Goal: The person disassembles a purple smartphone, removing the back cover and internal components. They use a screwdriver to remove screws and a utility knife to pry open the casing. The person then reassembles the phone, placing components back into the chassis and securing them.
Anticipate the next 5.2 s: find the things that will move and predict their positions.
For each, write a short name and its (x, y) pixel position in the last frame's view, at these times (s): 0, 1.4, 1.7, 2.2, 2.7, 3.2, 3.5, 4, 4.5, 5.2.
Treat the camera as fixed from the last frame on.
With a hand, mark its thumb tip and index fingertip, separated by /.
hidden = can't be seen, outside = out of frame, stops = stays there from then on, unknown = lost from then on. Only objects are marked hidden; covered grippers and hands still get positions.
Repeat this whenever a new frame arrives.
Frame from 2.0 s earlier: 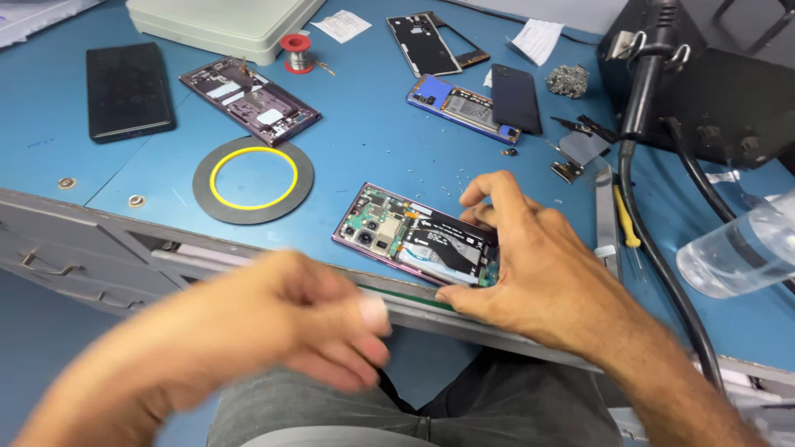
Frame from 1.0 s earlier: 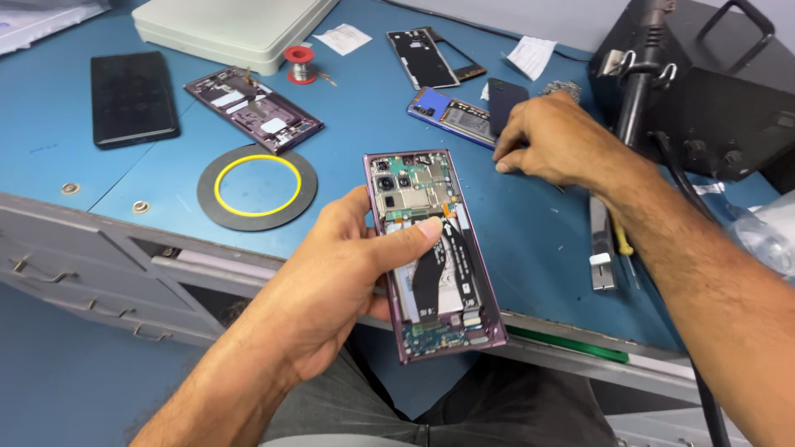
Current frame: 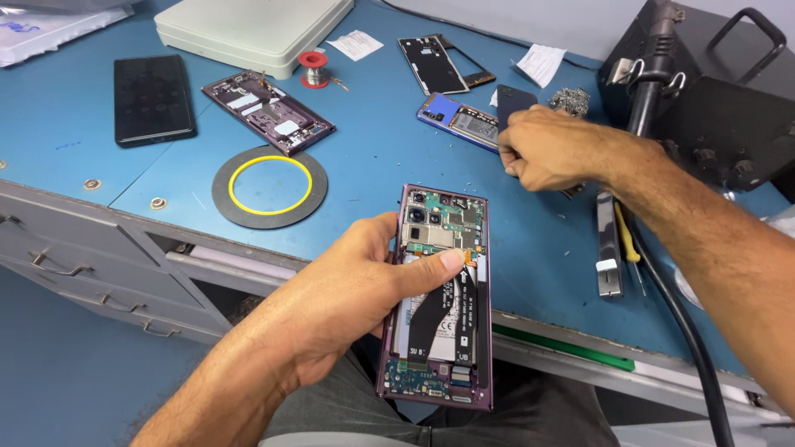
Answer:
opened purple smartphone with battery: (439, 296) (448, 300) (466, 291) (485, 304) (482, 305) (477, 308) (483, 309) (484, 317) (483, 324) (487, 328)
small black camera module: hidden (518, 159) (502, 166) (495, 182) (486, 199) (481, 203) (481, 205) (482, 214) (485, 214) (489, 213)
left hand: (460, 255)/(455, 255) (472, 269)/(471, 273) (488, 274)/(477, 253) (508, 295)/(491, 259) (504, 296)/(486, 260) (508, 303)/(481, 270) (510, 301)/(489, 268) (499, 312)/(473, 284) (485, 318)/(473, 270) (502, 333)/(501, 274)
right hand: (529, 172)/(526, 175) (519, 170)/(516, 160) (505, 182)/(506, 173) (479, 216)/(479, 204) (494, 219)/(499, 197) (499, 220)/(499, 202) (493, 221)/(495, 204) (497, 233)/(497, 215) (513, 249)/(485, 234) (500, 214)/(499, 206)

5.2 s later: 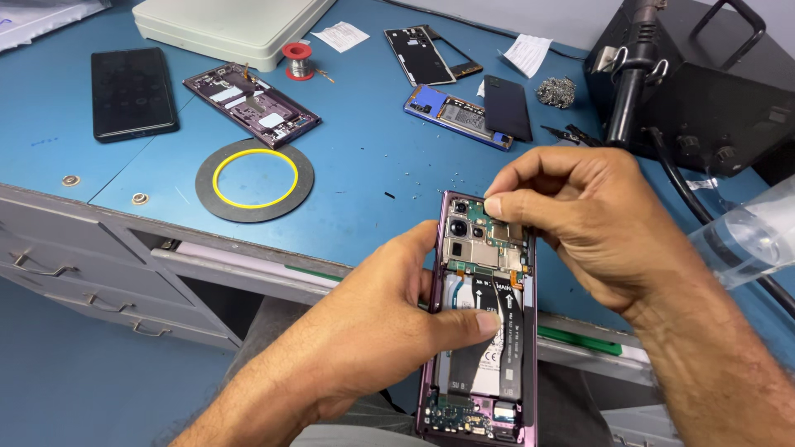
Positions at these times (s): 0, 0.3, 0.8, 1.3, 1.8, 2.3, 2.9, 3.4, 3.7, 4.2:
opened purple smartphone with battery: (482, 318) (484, 317) (466, 324) (465, 315) (467, 311) (470, 311) (446, 292) (444, 293) (447, 303) (452, 288)
small black camera module: (483, 203) (485, 202) (465, 214) (475, 209) (473, 205) (486, 204) hidden hidden hidden hidden
left hand: (497, 322)/(495, 264) (497, 318)/(489, 263) (474, 324)/(471, 269) (471, 325)/(462, 259) (478, 318)/(459, 265) (485, 327)/(469, 251) (455, 290)/(439, 235) (457, 277)/(446, 240) (465, 287)/(457, 251) (479, 273)/(472, 231)
right hand: (493, 204)/(492, 196) (506, 199)/(489, 195) (478, 222)/(469, 213) (489, 218)/(476, 199) (493, 219)/(476, 196) (500, 220)/(488, 193) (578, 198)/(576, 187) (554, 242)/(557, 237) (555, 236)/(561, 236) (600, 163)/(575, 166)

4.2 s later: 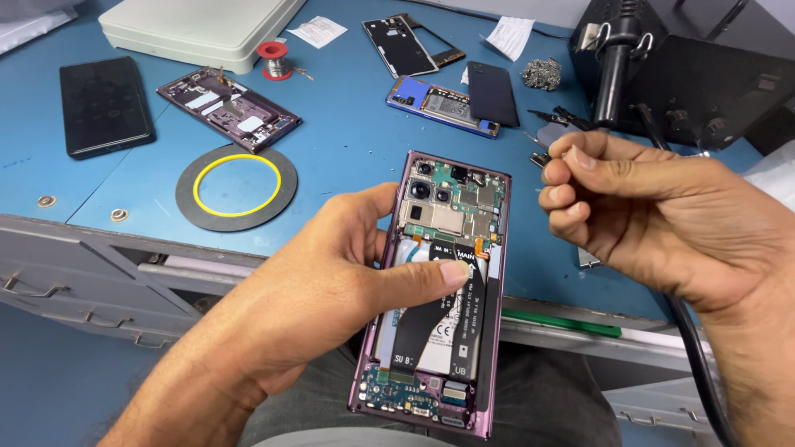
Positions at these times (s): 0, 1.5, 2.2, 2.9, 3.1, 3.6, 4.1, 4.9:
opened purple smartphone with battery: (437, 291) (441, 306) (386, 320) (387, 330) (388, 332) (387, 331) (393, 330) (384, 317)
tiny silver screw: hidden (534, 163) (515, 206) hidden hidden hidden hidden hidden
left hand: (462, 274)/(454, 230) (464, 282)/(482, 235) (446, 299)/(446, 235) (449, 302)/(452, 268) (449, 310)/(468, 290) (443, 301)/(465, 284) (432, 286)/(457, 292) (435, 273)/(459, 274)
right hand: (581, 149)/(557, 154) (561, 145)/(606, 99) (534, 201)/(522, 190) (534, 234)/(517, 218) (532, 232)/(517, 212) (538, 226)/(516, 200) (553, 216)/(530, 194) (575, 208)/(537, 190)

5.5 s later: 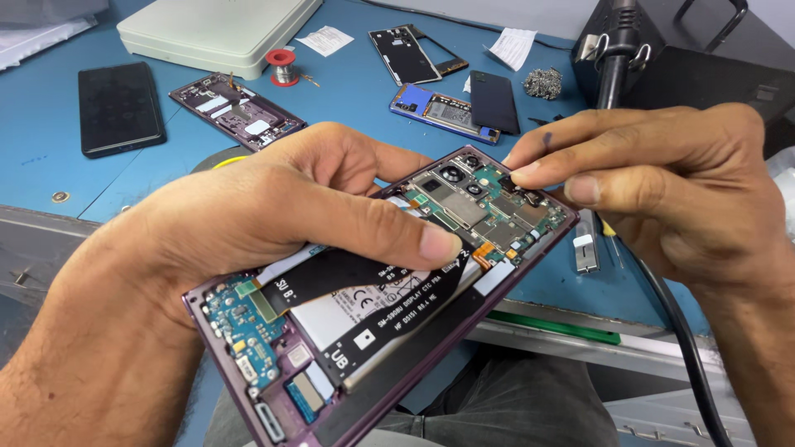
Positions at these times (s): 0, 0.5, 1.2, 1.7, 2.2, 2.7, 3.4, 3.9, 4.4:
opened purple smartphone with battery: (388, 296) (377, 287) (392, 299) (405, 283) (410, 287) (430, 277) (435, 276) (443, 276) (450, 283)
left hand: (434, 255)/(458, 266) (421, 244)/(464, 263) (447, 263)/(467, 251) (480, 275)/(487, 253) (462, 275)/(486, 239) (462, 276)/(454, 226) (467, 274)/(467, 219) (474, 272)/(473, 208) (474, 274)/(467, 221)
right hand: (585, 186)/(548, 169) (578, 194)/(536, 176) (587, 157)/(545, 150) (568, 177)/(554, 168) (549, 185)/(525, 172) (512, 188)/(507, 185) (521, 183)/(514, 182) (523, 178)/(520, 179) (516, 179)/(515, 180)

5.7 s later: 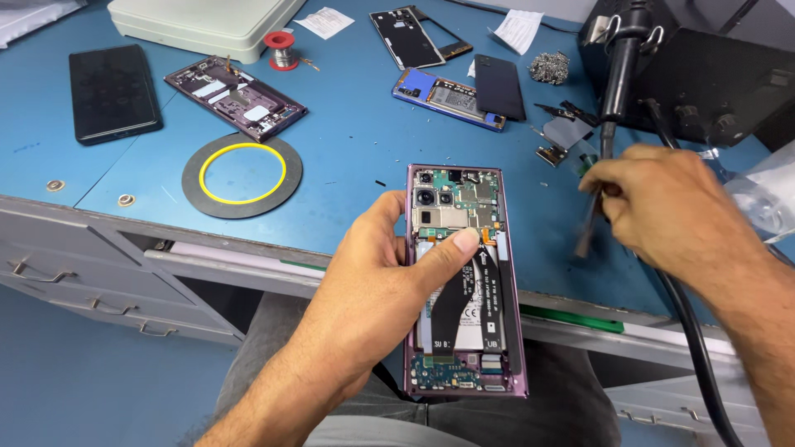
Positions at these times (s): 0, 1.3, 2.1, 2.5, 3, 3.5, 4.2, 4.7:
opened purple smartphone with battery: (463, 281) (483, 269) (485, 269) (443, 265) (400, 247) (423, 259) (415, 306) (419, 312)
silver utility knife: (591, 214) (611, 254) (621, 261) (676, 167) (586, 244) stops
left hand: (471, 236)/(453, 216) (497, 234)/(459, 191) (496, 238)/(461, 194) (450, 228)/(435, 204) (412, 209)/(407, 186) (441, 228)/(430, 197) (453, 261)/(476, 255) (460, 269)/(479, 258)
right hand: (607, 196)/(592, 180) (507, 183)/(519, 152) (510, 184)/(519, 157) (582, 139)/(589, 114) (574, 182)/(571, 171) (542, 183)/(550, 178) (519, 199)/(509, 191) (516, 210)/(508, 195)

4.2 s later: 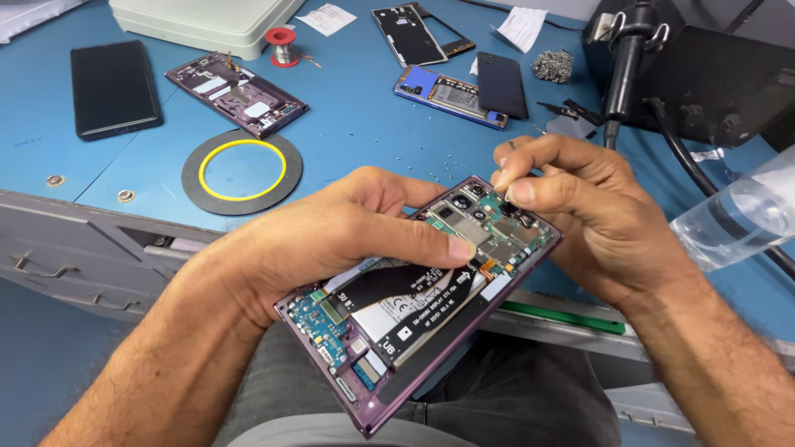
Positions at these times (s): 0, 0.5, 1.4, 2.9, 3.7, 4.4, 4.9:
opened purple smartphone with battery: (420, 296) (423, 301) (445, 294) (453, 294) (450, 289) (476, 253) (484, 248)
silver utility knife: (593, 240) (593, 240) (593, 240) (593, 240) (593, 240) (710, 66) (630, 124)
left hand: (459, 250)/(481, 246) (465, 258)/(484, 249) (496, 257)/(488, 252) (488, 271)/(465, 241) (482, 259)/(468, 212) (488, 224)/(463, 175) (504, 223)/(465, 157)
right hand: (526, 192)/(516, 184) (523, 203)/(515, 188) (527, 183)/(518, 173) (527, 187)/(518, 178) (562, 178)/(560, 171) (771, 101)/(752, 91) (633, 121)/(607, 111)

